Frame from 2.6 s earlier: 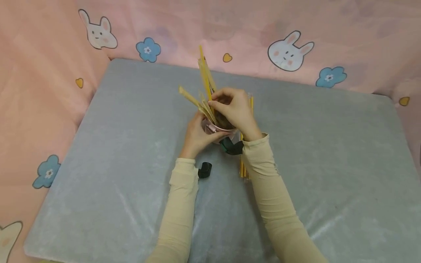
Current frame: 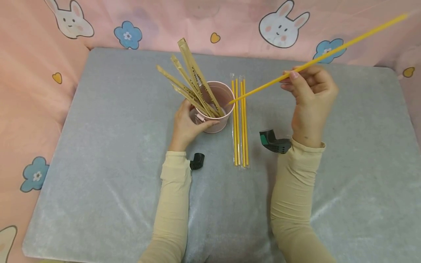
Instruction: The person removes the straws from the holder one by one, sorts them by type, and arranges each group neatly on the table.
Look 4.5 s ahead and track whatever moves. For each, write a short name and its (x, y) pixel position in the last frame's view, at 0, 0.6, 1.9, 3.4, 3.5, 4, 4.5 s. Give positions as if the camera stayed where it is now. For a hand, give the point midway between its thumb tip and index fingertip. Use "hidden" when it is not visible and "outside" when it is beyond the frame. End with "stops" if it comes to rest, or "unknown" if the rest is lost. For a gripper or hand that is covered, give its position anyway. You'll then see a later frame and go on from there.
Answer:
yellow straw in clear wrapper: (299, 69) (309, 70) (306, 72) (265, 101) (264, 101) (259, 105) (256, 109)
right hand: (297, 71) (309, 70) (303, 75) (269, 102) (269, 103) (264, 107) (261, 109)

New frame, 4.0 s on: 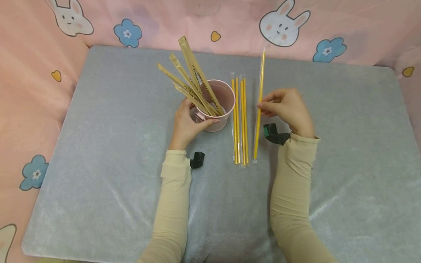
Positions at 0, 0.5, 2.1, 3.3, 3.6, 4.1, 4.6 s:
yellow straw in clear wrapper: (260, 104) (257, 108) (251, 119) stops
right hand: (264, 106) (262, 109) (255, 116) stops

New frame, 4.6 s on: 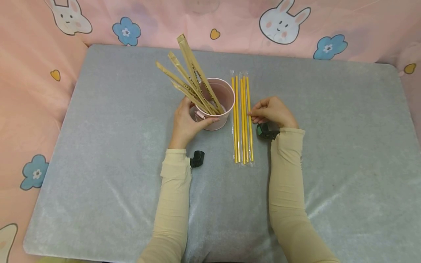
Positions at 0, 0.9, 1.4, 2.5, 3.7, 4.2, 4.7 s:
right hand: (255, 114) (256, 109) (252, 92) (214, 84) (208, 82) (208, 88) (214, 86)

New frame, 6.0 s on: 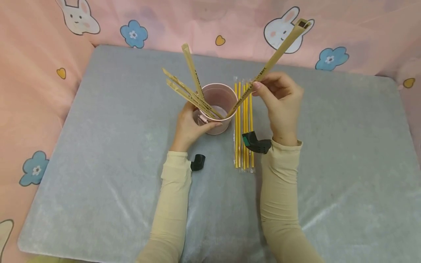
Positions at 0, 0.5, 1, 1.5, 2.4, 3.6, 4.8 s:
straw in brown paper wrapper: (264, 71) (281, 72) (294, 72) (303, 71) (294, 76) (273, 105) (264, 117)
right hand: (260, 82) (276, 80) (289, 78) (297, 77) (293, 82) (278, 104) (268, 112)

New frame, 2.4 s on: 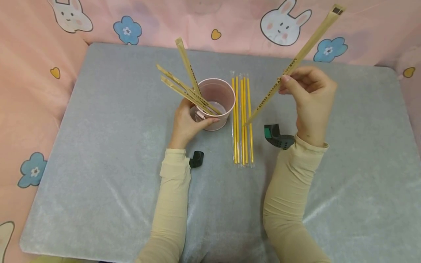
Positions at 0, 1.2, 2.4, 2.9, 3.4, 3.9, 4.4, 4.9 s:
straw in brown paper wrapper: (291, 69) (271, 100) (262, 112) (259, 116) (257, 118) stops
right hand: (290, 76) (275, 98) (266, 107) (263, 110) stops

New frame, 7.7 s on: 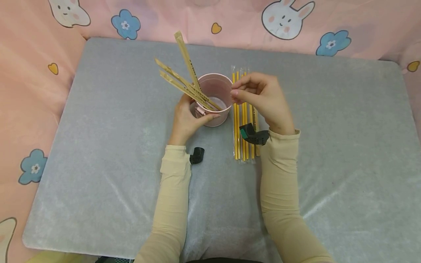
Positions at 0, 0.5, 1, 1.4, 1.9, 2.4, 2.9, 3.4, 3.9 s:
straw in brown paper wrapper: (187, 91) (187, 91) (187, 91) (187, 92) (189, 96) (190, 97) (193, 86) (202, 80) (218, 70)
right hand: (238, 92) (212, 94) (205, 98) (204, 100) (204, 102) (205, 103) (205, 100) (210, 94) (221, 87)

